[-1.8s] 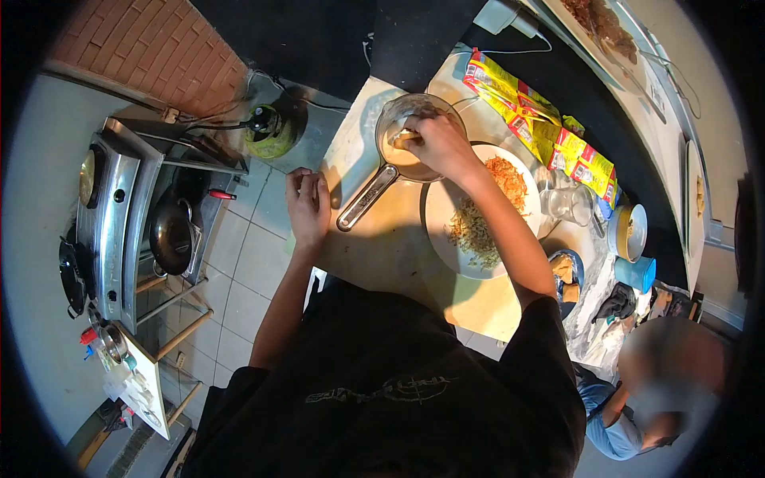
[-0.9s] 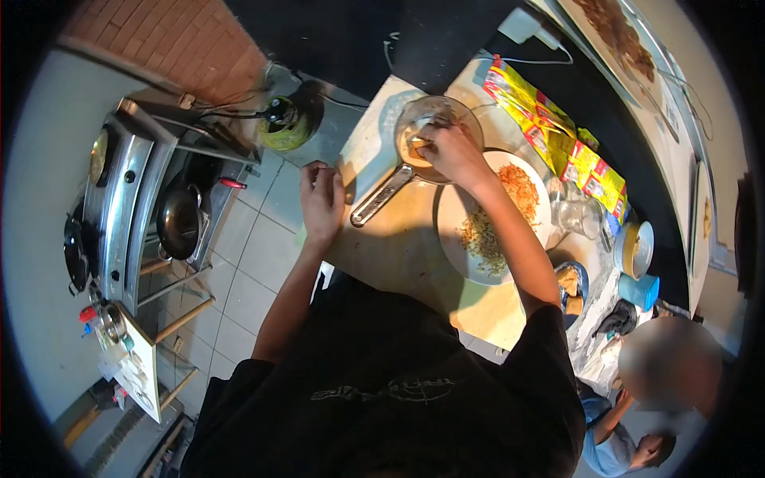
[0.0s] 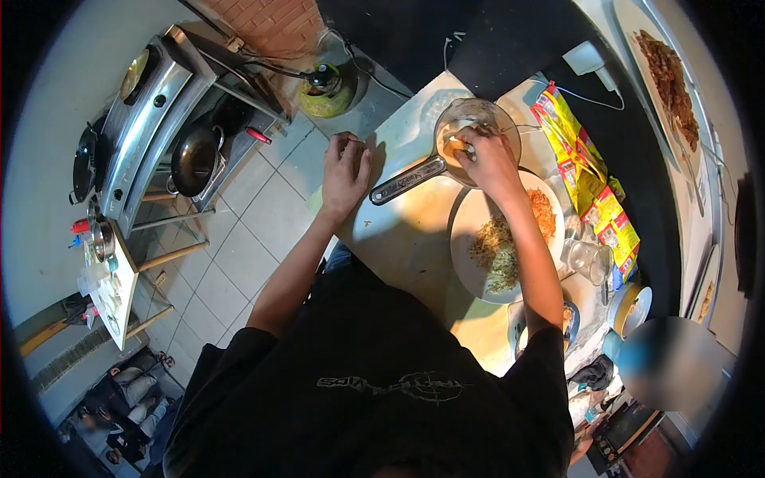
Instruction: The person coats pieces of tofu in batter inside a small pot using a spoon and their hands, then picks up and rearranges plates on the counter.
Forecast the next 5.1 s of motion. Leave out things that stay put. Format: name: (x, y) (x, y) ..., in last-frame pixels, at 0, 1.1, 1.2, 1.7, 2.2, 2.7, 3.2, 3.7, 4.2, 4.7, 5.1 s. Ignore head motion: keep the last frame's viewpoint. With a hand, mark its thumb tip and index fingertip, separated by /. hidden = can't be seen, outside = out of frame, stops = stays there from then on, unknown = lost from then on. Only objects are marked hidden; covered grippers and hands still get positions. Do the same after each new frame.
right hand: (461, 147)/(461, 131) (469, 137)/(470, 124) (466, 137)/(469, 125) (465, 141)/(468, 132) (463, 156)/(465, 145) (460, 155)/(463, 140) (471, 145)/(474, 133) (480, 149)/(474, 140) (501, 148)/(492, 121) (508, 177)/(502, 157) (493, 147)/(485, 132)

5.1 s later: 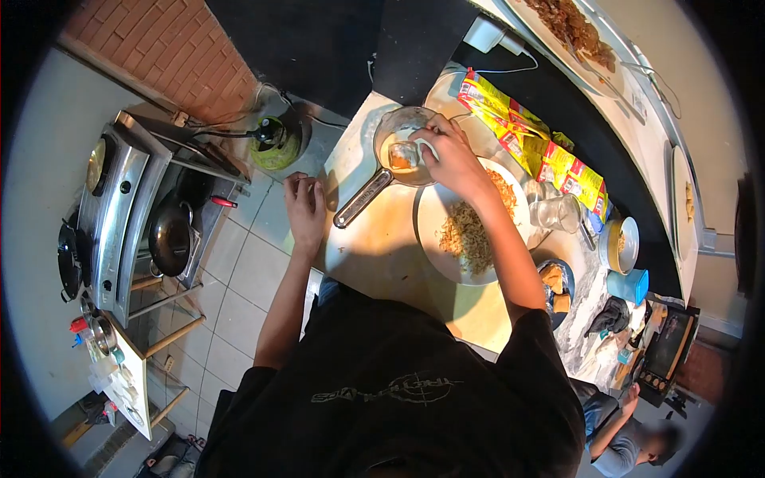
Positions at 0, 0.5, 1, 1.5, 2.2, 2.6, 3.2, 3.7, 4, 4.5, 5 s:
metal spoon: hidden (554, 338) (554, 338) (554, 338) (554, 338) (546, 316) (548, 317) (565, 337) (556, 331) (533, 263) (443, 163)
left hand: (317, 183)/(314, 180) (320, 182)/(317, 180) (302, 211)/(309, 184) (355, 268)/(374, 223) (471, 319)/(476, 280) (446, 309)/(444, 281) (445, 315)/(446, 291) (454, 309)/(460, 289) (441, 303)/(443, 282) (343, 295)/(346, 285) (314, 201)/(318, 205)
right hand: (427, 145)/(416, 134) (484, 209)/(484, 188) (451, 278)/(456, 246) (422, 382)/(449, 320) (561, 356)/(580, 349) (552, 327)/(554, 328) (560, 332)/(556, 334) (568, 354)/(569, 356) (563, 351)/(560, 354) (558, 293)/(553, 296) (465, 171)/(468, 173)

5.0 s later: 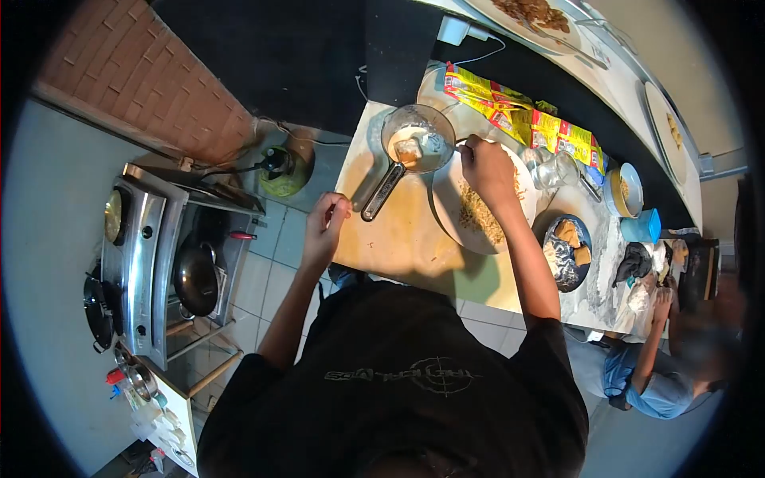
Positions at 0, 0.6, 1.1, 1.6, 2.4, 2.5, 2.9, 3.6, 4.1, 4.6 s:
metal spoon: (445, 147) (435, 141) (426, 145) (422, 151) (432, 136) (427, 132) (434, 140) (423, 152) (429, 135) (428, 161)
left hand: (341, 200)/(344, 204) (380, 183)/(376, 180) (389, 193)/(382, 187) stops
right hand: (465, 148)/(468, 151) (451, 145)/(453, 142) (449, 145)/(452, 146) (439, 151)/(442, 149) (452, 146)/(456, 145) (448, 144)/(453, 144) (456, 154)/(459, 149) (449, 169)/(442, 151) (461, 157)/(458, 152) (452, 154)/(450, 154)

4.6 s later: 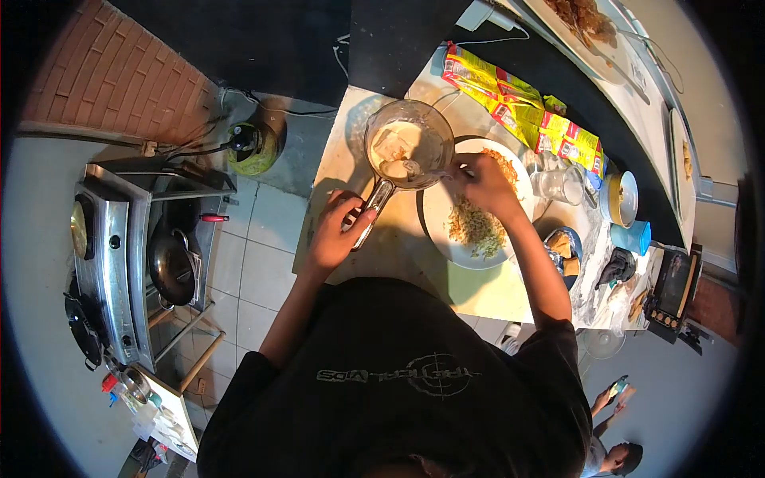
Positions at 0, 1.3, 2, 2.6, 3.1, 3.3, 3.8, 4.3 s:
batter-coated tofu piece: (392, 145) (393, 150) (396, 150) (394, 150) (388, 155) (385, 158) (391, 153) (385, 163)
metal spoon: (422, 172) (434, 141) (432, 142) (436, 138) (417, 154) (414, 159) (422, 168) (434, 160)
left hand: (373, 212)/(364, 205) (374, 213)/(366, 208) (373, 211)/(366, 208) (374, 211)/(368, 209) (379, 216)/(369, 212) (376, 216)/(366, 210) (374, 215)/(371, 215) (371, 220)/(371, 224)
right hand: (451, 168)/(448, 165) (462, 158)/(463, 155) (455, 161)/(457, 155) (461, 168)/(463, 146) (439, 159)/(437, 156) (432, 161)/(429, 158) (434, 167)/(427, 172) (454, 175)/(453, 174)

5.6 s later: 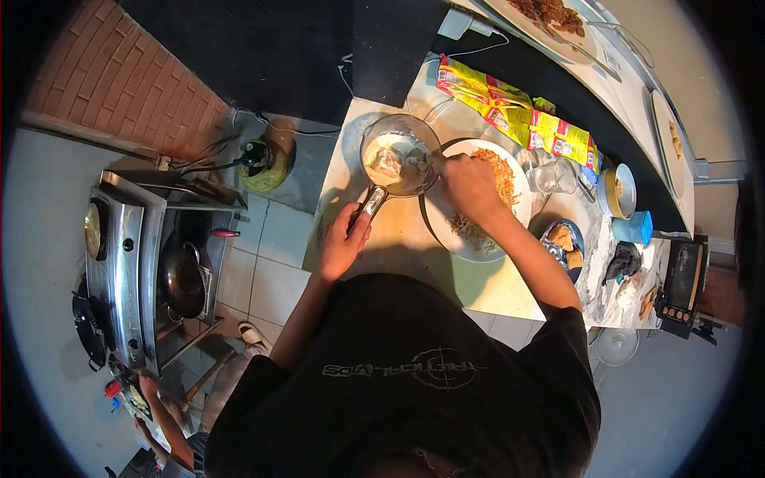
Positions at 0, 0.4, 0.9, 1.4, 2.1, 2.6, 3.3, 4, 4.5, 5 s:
metal spoon: (427, 165) (428, 181) (433, 155) (424, 160) (429, 161) (417, 181) (411, 158) (418, 157) (412, 166) (416, 154)
right hand: (450, 174)/(446, 167) (454, 177)/(449, 175) (451, 167)/(453, 167) (456, 167)/(455, 171) (453, 175)/(458, 174) (435, 180)/(437, 191) (442, 173)/(446, 174) (451, 164)/(451, 166) (441, 169)/(441, 169) (453, 160)/(446, 151)

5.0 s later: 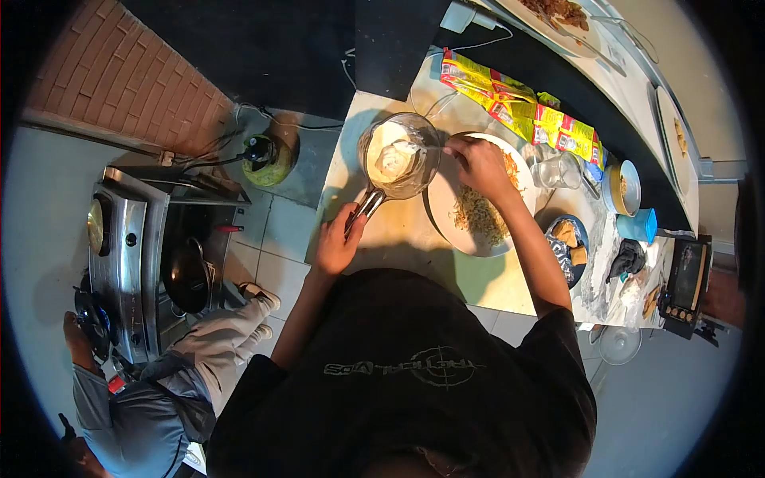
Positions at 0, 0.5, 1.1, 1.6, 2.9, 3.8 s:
batter-coated tofu piece: (396, 161) (390, 169) (389, 163) (398, 175) (418, 152) (405, 171)
metal spoon: (420, 147) (419, 168) (415, 160) (422, 176) (439, 170) (425, 182)
left hand: (363, 218)/(357, 206) (366, 215)/(359, 201) (366, 211)/(363, 207) (372, 214)/(367, 209) (361, 196)/(361, 198) (368, 205)/(371, 210)
right hand: (457, 153)/(449, 144) (439, 162)/(437, 167) (446, 163)/(443, 171) (453, 179)/(454, 178) (465, 181)/(457, 183) (450, 186)/(452, 182)

